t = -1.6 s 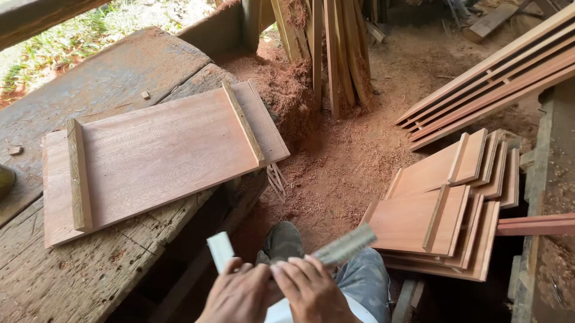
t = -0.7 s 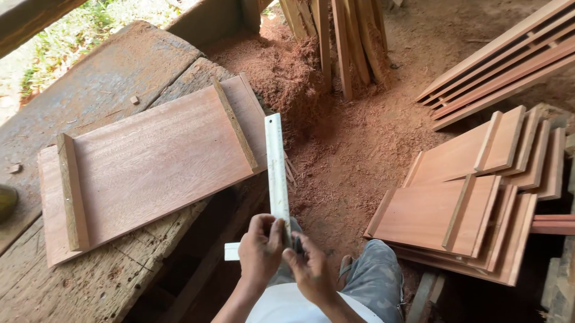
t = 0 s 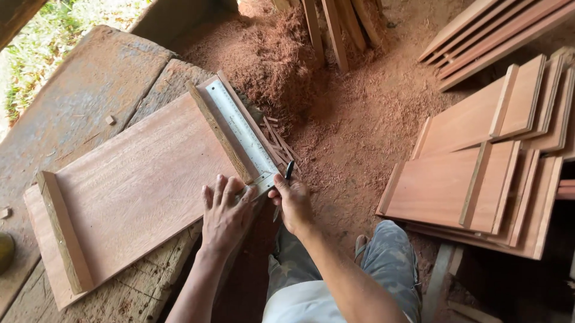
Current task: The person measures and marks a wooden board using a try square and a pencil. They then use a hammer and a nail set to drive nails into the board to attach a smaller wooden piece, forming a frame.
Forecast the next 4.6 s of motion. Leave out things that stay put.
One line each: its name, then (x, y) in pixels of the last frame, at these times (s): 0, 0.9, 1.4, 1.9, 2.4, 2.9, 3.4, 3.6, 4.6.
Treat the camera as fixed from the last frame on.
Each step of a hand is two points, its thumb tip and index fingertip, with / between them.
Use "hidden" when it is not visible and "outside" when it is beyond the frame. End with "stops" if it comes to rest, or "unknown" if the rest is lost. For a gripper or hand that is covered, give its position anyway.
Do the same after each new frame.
black pen: (286, 179) (279, 191) (280, 192) (282, 194) (282, 195) (285, 193) (283, 196) (283, 196) (294, 188)
right hand: (277, 176)/(276, 180) (275, 181)/(273, 184) (275, 182)/(274, 184) (275, 180)/(274, 184) (275, 182)/(275, 187) (281, 180)/(281, 184) (279, 182)/(279, 183) (278, 183)/(277, 184) (288, 193)/(283, 189)

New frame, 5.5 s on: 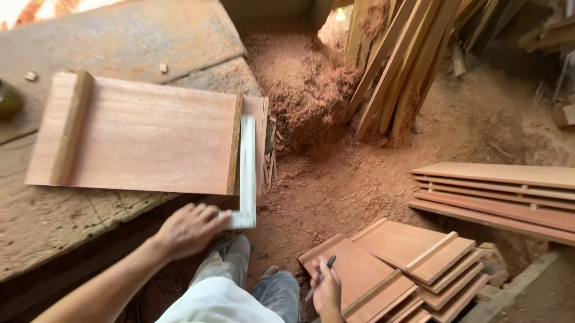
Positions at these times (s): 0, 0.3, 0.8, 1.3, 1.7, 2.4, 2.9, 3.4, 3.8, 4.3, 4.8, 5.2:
metal try square: (248, 179) (265, 251) (231, 147) (244, 154) (247, 164) (237, 161) (240, 167) (236, 167) (236, 162) (237, 162) (242, 161) (237, 159)
black pen: (322, 275) (334, 287) (252, 222) (250, 310) outside outside outside outside (258, 322) (265, 318) stops
left hand: (211, 225)/(228, 211) (223, 273)/(230, 258) (197, 103)/(194, 88) (235, 110)/(237, 105) (235, 122)/(235, 113) (224, 115)/(223, 118) (228, 121)/(228, 116) (224, 123)/(224, 122) (222, 117)/(221, 115) (222, 115)/(220, 113) (227, 116)/(228, 112) (221, 111)/(220, 113)
right hand: (324, 262)/(319, 257) (341, 264)/(339, 253) (242, 214)/(248, 202) (244, 304)/(258, 301) outside (246, 315)/(251, 318) outside (245, 322)/outside (255, 309)/(263, 312) (261, 306)/(268, 309) stops

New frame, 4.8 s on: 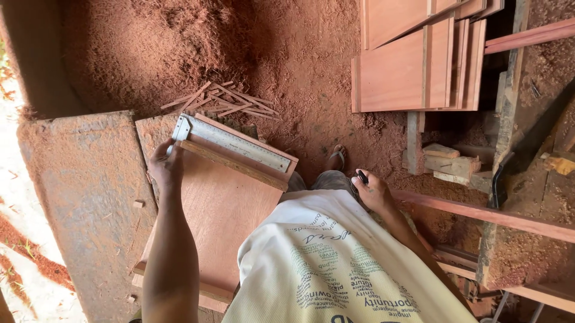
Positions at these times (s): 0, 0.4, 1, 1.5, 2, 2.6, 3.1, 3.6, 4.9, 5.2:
metal try square: (229, 142) (226, 146) (322, 130) (395, 100) (377, 101) (357, 101) (231, 133) (172, 165) (182, 154) (180, 156)
wooden board with two battens: (217, 215) (217, 215) (217, 215) (190, 230) (182, 242) (157, 276) (172, 281) (173, 287) stops
black pen: (363, 179) (362, 180) (346, 170) (423, 125) (418, 117) (421, 114) (331, 157) (281, 190) (296, 176) (294, 176)
left hand: (177, 143)/(171, 139) (171, 149)/(172, 148) (323, 192)/(321, 182) (271, 215)/(240, 199) (234, 215)/(215, 194) (202, 219)/(211, 194) (222, 235)/(216, 216) (245, 241)/(231, 213) (251, 238)/(243, 208) (252, 237)/(243, 209)
right hand: (354, 178)/(358, 170) (353, 180)/(357, 172) (326, 175)/(321, 180) (403, 125)/(399, 123) (400, 118)/(391, 120) (401, 110)/(395, 98) (316, 158)/(310, 156) (260, 188)/(254, 185) (271, 189)/(263, 170) (271, 189)/(261, 175)

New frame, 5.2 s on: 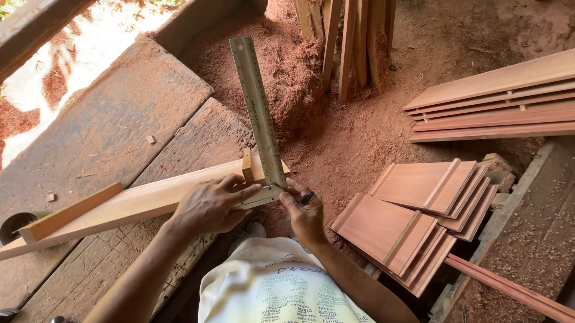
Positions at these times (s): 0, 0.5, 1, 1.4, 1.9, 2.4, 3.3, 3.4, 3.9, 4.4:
metal try square: (261, 124) (260, 124) (265, 138) (262, 137) (261, 137) (261, 136) (261, 138) (260, 138) (262, 140) (268, 157)
wooden board with two battens: (149, 200) (148, 202) (148, 206) (150, 209) (152, 206) (150, 207) (151, 208) (151, 208) (154, 209) (169, 209)
black pen: (305, 199) (304, 199) (354, 209) (318, 219) (309, 221) (306, 221) (308, 220) (309, 218) (312, 213) (300, 223)
left hand: (245, 211)/(261, 185) (246, 212)/(263, 184) (248, 224)/(263, 196) (244, 224)/(262, 195) (242, 225)/(261, 197) (243, 226)/(261, 196) (245, 227)/(261, 197) (245, 228)/(261, 199) (246, 228)/(262, 199) (252, 243)/(264, 211)
right hand: (284, 194)/(284, 181) (284, 195)/(284, 184) (363, 200)/(350, 183) (314, 219)/(312, 203) (303, 222)/(303, 205) (299, 221)/(299, 204) (304, 217)/(300, 205) (304, 216)/(301, 203) (299, 208)/(293, 211) (285, 222)/(284, 232)

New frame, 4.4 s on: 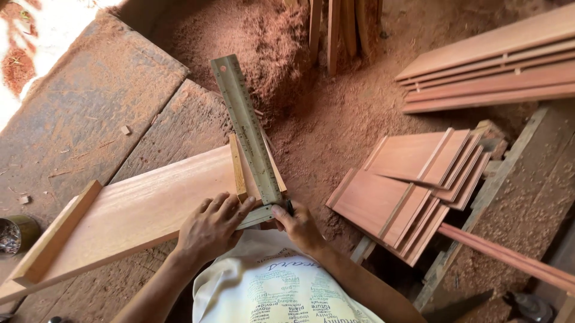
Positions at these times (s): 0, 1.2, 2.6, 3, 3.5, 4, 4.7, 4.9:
metal try square: (252, 142) (254, 164) (253, 150) (251, 151) (262, 164) stops
wooden board with two battens: (148, 206) (201, 182) stops
black pen: (289, 208) (282, 207) (280, 191) (277, 191) (281, 210) (292, 213) stops
left hand: (242, 231)/(251, 198) (255, 218)/(254, 183) (273, 200)/(266, 160) (266, 203)/(262, 161) (271, 214)/(273, 173) (264, 224)/(269, 180) stops
right hand: (274, 209)/(274, 218) (272, 202)/(271, 210) (273, 183)/(267, 185) (270, 184)/(264, 185) (275, 203)/(272, 202) (286, 206)/(282, 200) stops

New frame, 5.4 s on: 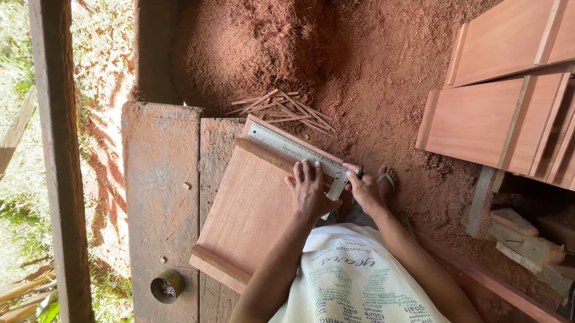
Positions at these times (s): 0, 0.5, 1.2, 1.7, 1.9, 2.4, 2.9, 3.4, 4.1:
metal try square: (302, 153) (303, 152) (304, 137) (299, 133) (302, 134) (308, 140) (303, 138) (282, 185) (253, 259)
black pen: (359, 173) (360, 170) (306, 100) (279, 110) (282, 111) (368, 161) (377, 147) (401, 217) (397, 148)
left hand: (338, 206)/(317, 163) (339, 204)/(317, 161) (344, 188)/(322, 148) (348, 185)/(324, 146) (348, 186)/(325, 146) (346, 183)/(324, 144) (350, 187)/(320, 145) (349, 212)/(308, 207) (300, 252)/(294, 260)
right hand: (348, 173)/(342, 166) (348, 169)/(343, 162) (294, 102)/(301, 110) (271, 112)/(272, 106) (278, 113)/(277, 109) (360, 163)/(359, 158) (366, 150)/(363, 147) (388, 227)/(376, 212) (388, 156)/(391, 150)

